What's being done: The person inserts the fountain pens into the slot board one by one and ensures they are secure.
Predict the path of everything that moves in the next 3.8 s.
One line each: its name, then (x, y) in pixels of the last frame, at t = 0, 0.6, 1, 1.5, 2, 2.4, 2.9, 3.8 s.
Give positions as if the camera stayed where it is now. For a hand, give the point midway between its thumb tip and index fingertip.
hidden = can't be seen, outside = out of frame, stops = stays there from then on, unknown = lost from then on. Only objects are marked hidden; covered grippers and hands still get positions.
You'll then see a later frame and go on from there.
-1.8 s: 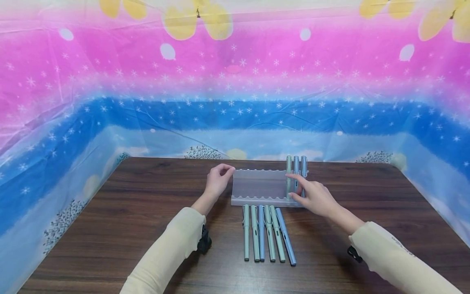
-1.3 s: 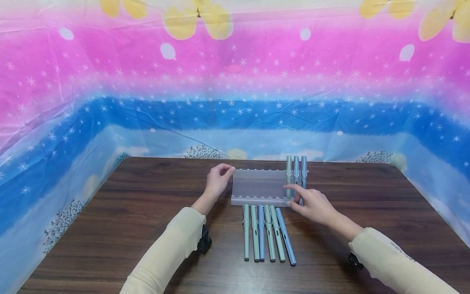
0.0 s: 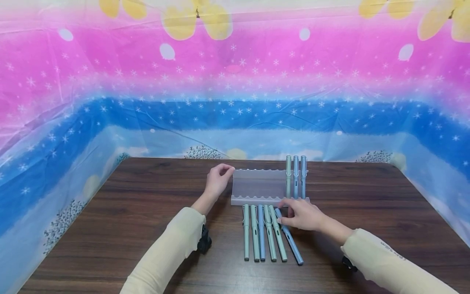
blue fountain pen: (289, 235) (295, 235) (294, 235) (292, 231) (291, 221) (289, 209) (288, 201) (289, 184)
right hand: (271, 211) (272, 212) (272, 210) (272, 203) (274, 194) (275, 184) (274, 177) (278, 163)

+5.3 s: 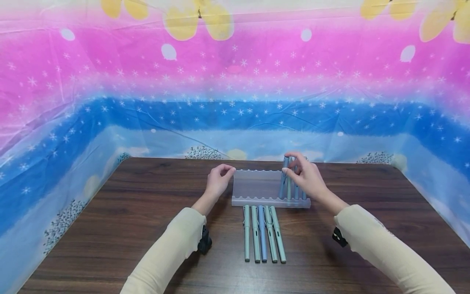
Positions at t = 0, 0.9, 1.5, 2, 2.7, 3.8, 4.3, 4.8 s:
right hand: (277, 161) (275, 163) (274, 165) (275, 163) (275, 163) (277, 177) (277, 187) (273, 197)

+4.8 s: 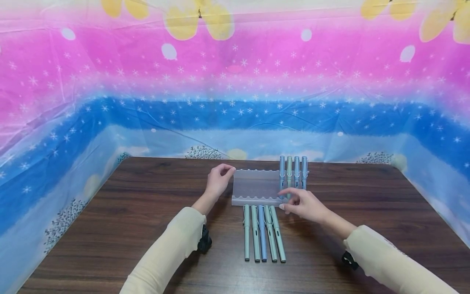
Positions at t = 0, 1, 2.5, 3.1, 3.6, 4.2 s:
pale green fountain pen: (278, 234) (278, 234) (289, 239) (289, 239) (287, 235) (286, 218)
right hand: (273, 197) (266, 208) (270, 212) (272, 211) (271, 205) (272, 190)

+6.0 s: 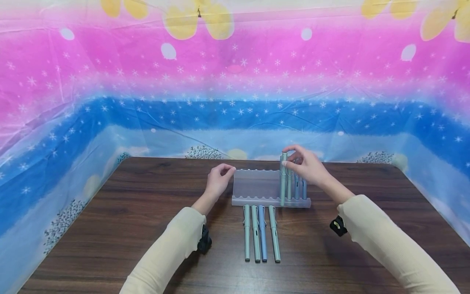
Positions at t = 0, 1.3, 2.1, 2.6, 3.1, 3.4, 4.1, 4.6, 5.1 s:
pale green fountain pen: (283, 179) (277, 177) stops
right hand: (275, 157) (272, 160) (268, 163) (268, 164) (268, 163) (267, 163) (267, 162) (268, 167) (267, 183)

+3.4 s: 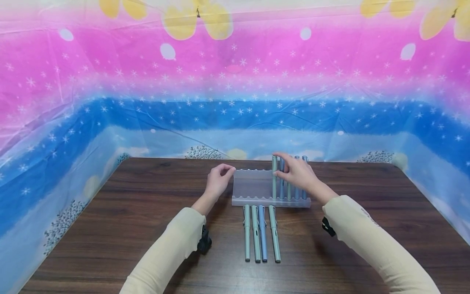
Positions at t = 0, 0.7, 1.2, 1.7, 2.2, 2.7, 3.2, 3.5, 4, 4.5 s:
pale green fountain pen: (275, 234) (275, 234) (275, 234) (275, 234) (275, 234) (275, 234) (274, 234) (278, 235) (283, 239) (285, 239)
right hand: (267, 163) (267, 162) (268, 167) (267, 183) (270, 194) (268, 203) (265, 208) (265, 210) (266, 214) (264, 214)

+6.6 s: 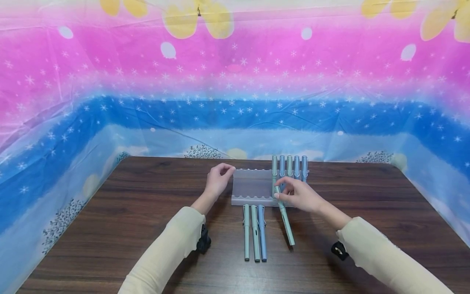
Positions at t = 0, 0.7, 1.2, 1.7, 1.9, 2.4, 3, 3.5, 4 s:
pale green fountain pen: (284, 216) (283, 202) (280, 190) (277, 181) (275, 177) (272, 172) (270, 176) stops
right hand: (268, 188) (269, 176) (270, 165) (268, 157) (267, 154) (267, 151) (264, 159) (262, 161) (261, 162)

